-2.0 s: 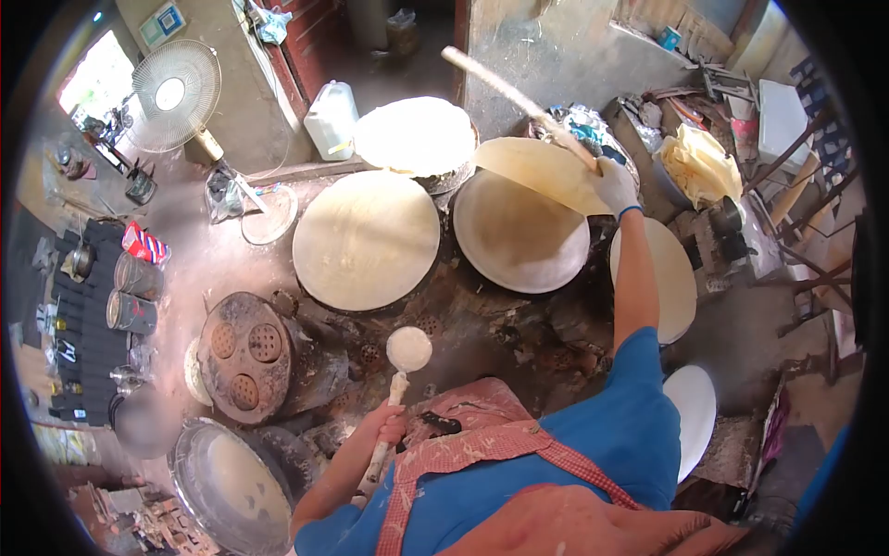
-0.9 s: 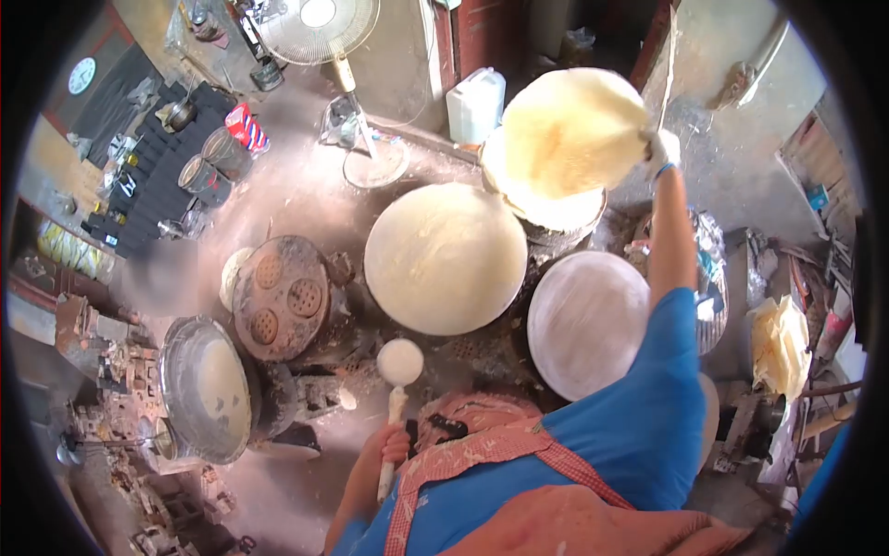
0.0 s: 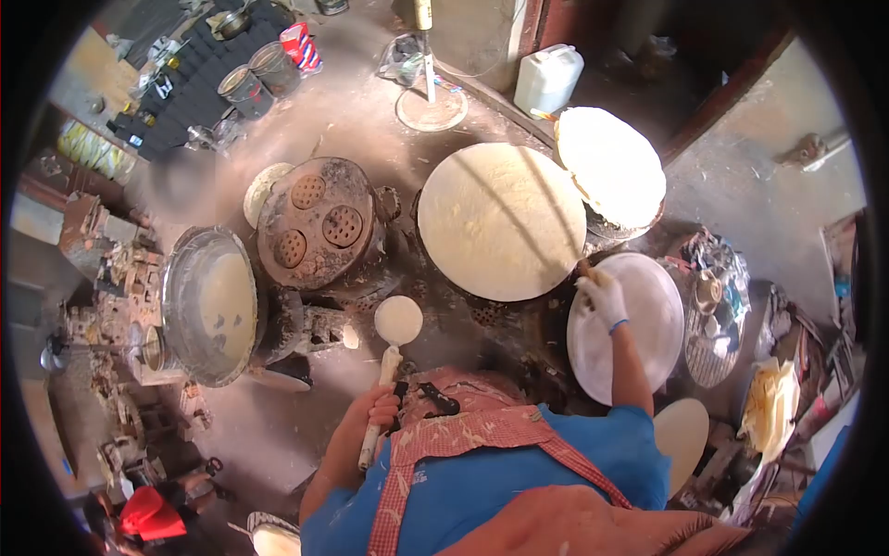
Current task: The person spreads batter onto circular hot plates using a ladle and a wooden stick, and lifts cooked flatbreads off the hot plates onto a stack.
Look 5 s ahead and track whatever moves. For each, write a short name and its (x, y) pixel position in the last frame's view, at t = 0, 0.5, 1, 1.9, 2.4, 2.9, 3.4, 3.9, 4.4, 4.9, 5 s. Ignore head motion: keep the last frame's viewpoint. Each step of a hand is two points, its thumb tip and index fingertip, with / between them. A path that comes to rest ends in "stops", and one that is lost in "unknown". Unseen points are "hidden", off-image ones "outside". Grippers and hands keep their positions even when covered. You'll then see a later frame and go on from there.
ladle with wooden handle: (392, 357) (324, 376) (332, 388) (344, 399) (285, 381) (206, 365) (198, 382) (199, 369) (208, 362) (209, 353) (206, 350)
long flat wooden stick: (545, 206) (494, 258) (527, 306) (487, 296) (359, 274) (247, 215) (211, 211) (217, 322) (213, 351) stops
left hand: (386, 385)/(395, 371) (321, 398)/(324, 389) (327, 409)/(335, 398) (342, 422)/(343, 413) (289, 398)/(287, 397) (211, 384)/(214, 371) (205, 397)/(204, 388) (205, 366)/(204, 363) (211, 350)/(211, 349) stops
right hand: (584, 277)/(583, 275) (511, 320)/(514, 333) (529, 370)/(524, 382) (507, 362)/(510, 374) (408, 327)/(417, 345) (246, 206)/(256, 203) (234, 214)/(245, 211) (228, 304)/(233, 296) (220, 347)/(230, 340) (232, 353)/(242, 347) (227, 359)/(237, 353)

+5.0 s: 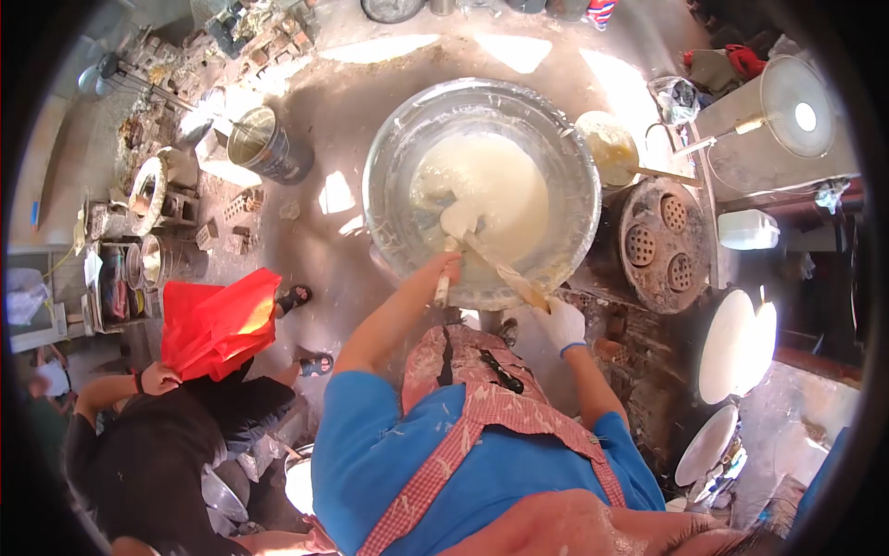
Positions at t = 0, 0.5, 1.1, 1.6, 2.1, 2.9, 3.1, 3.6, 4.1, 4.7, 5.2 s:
ladle with wooden handle: (451, 245) (407, 16) (437, 208) (520, 191) (562, 230) (686, 441) (715, 468) (730, 447) (755, 449) (723, 414) (703, 445)
long flat wooden stick: (506, 272) (624, 106) (545, 253) (580, 262) (597, 274) (639, 475) (646, 517) (690, 501) (715, 464) (701, 479) (714, 466)
left hand: (456, 246)/(455, 249) (395, 105)/(407, 52) (418, 247)/(436, 223) (479, 244)/(467, 257) (529, 285)/(534, 290) (688, 434)/(685, 446) (707, 466)/(707, 466) (720, 443)/(732, 443) (746, 444)/(757, 442) (707, 428)/(716, 413) (691, 457)/(695, 446)
right hand: (536, 309)/(548, 308) (664, 226)/(668, 223) (576, 329)/(579, 323) (593, 351)/(596, 349) (607, 361)/(606, 355) (603, 511)/(597, 508) (613, 536)/(607, 536) (670, 511)/(672, 510) (696, 469)/(695, 468) (682, 484)/(682, 481) (691, 489)/(691, 481)

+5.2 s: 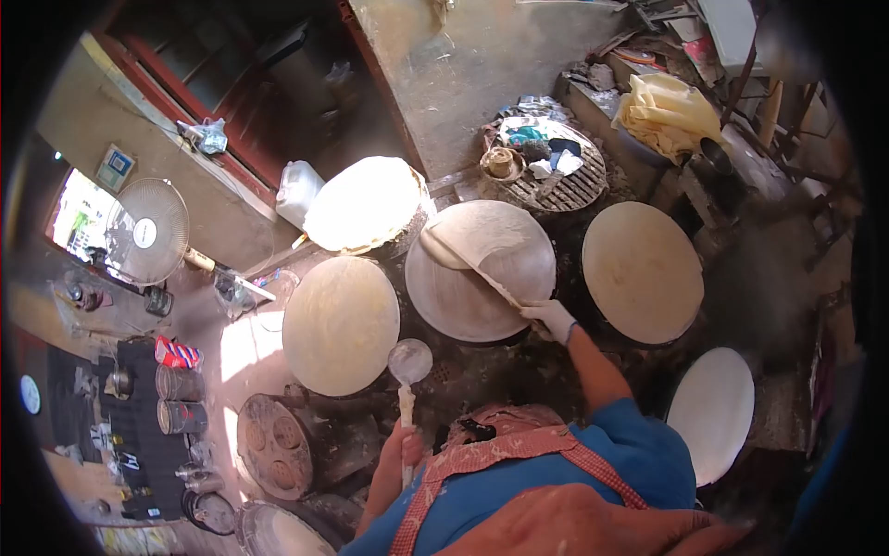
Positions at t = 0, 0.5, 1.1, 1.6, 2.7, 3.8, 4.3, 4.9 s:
ladle with wooden handle: (406, 396) (407, 416) (404, 422) (400, 430) (364, 459) (411, 448) (413, 443) (392, 439)
long flat wooden stick: (482, 274) (503, 249) (469, 253) (459, 274) (450, 352) (516, 290) (538, 234) (500, 303)
left hand: (414, 430)/(411, 409) (417, 443)/(419, 434) (414, 447)/(413, 457) (409, 457)/(407, 472) (368, 486)/(366, 473) (409, 478)/(418, 456) (414, 472)/(420, 451) (391, 460)/(396, 444)
right hand: (526, 311)/(520, 304) (553, 272)/(547, 267) (525, 264)/(519, 265) (518, 265)/(511, 265) (471, 393)/(478, 389) (537, 341)/(541, 333) (555, 289)/(557, 276) (527, 356)/(532, 342)

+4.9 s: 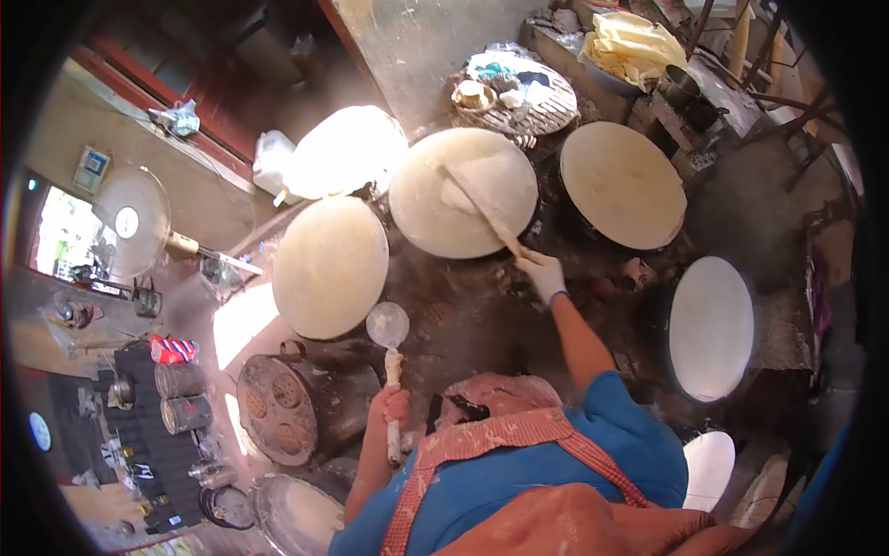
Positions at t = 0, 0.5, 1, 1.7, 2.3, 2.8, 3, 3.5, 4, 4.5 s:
ladle with wooden handle: (393, 361) (391, 288) (447, 244) (475, 327) (556, 336) (553, 314) (549, 304) (555, 282) (569, 275) (620, 394)
long flat wooden stick: (486, 214) (519, 192) (497, 252) (564, 283) (641, 294) (581, 228) (573, 224) (628, 91) (799, 164) outside
round thin flatbread: (622, 185) (622, 185) (622, 185) (622, 185) (622, 185) (622, 185) (622, 180) (635, 151) (718, 173) (726, 526)
left hand: (394, 385)/(398, 367) (399, 305)/(394, 310) (466, 247)/(459, 253) (470, 338)/(466, 353) (546, 342)/(560, 345) (546, 323)/(546, 327) (546, 316)/(549, 310) (553, 295)/(551, 295) (562, 286)/(560, 285) (609, 386)/(610, 395)
right hand: (519, 263)/(523, 251) (549, 234)/(554, 229) (520, 292)/(526, 288) (582, 358)/(591, 350) (653, 354)/(661, 353) (641, 257)/(642, 247) (640, 241)/(640, 231) (682, 149)/(683, 147) (765, 194)/(764, 196) outside

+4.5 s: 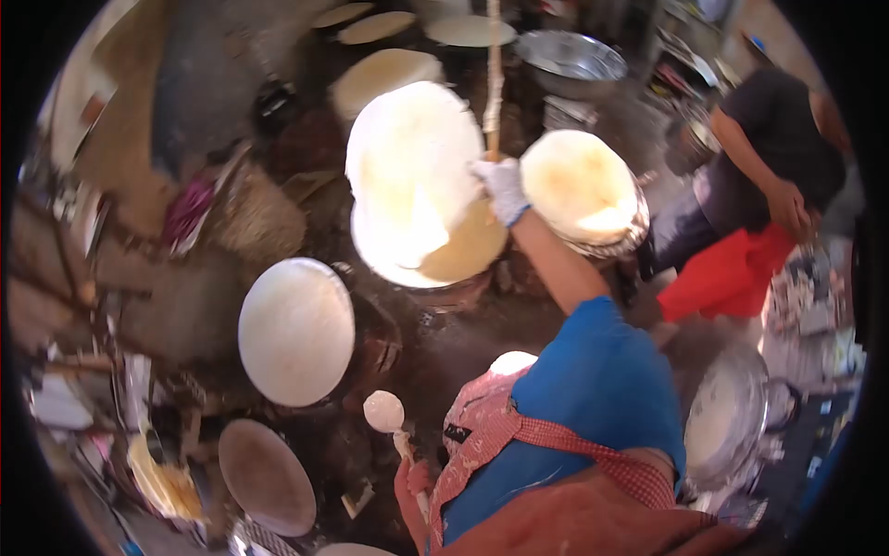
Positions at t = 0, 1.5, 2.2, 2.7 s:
ladle with wooden handle: (401, 443) (435, 452) (439, 453) (422, 467)
long flat wooden stick: (495, 83) (409, 302) (358, 388) (337, 402)
round thin flatbread: (414, 170) (557, 198) stops
left hand: (404, 458)/(408, 458) (449, 461)/(447, 455) (456, 461)/(450, 460) (438, 471)/(429, 466)
right hand: (472, 161)/(480, 169) (470, 293)/(473, 288) (397, 327)/(390, 326) (333, 333)/(329, 333)

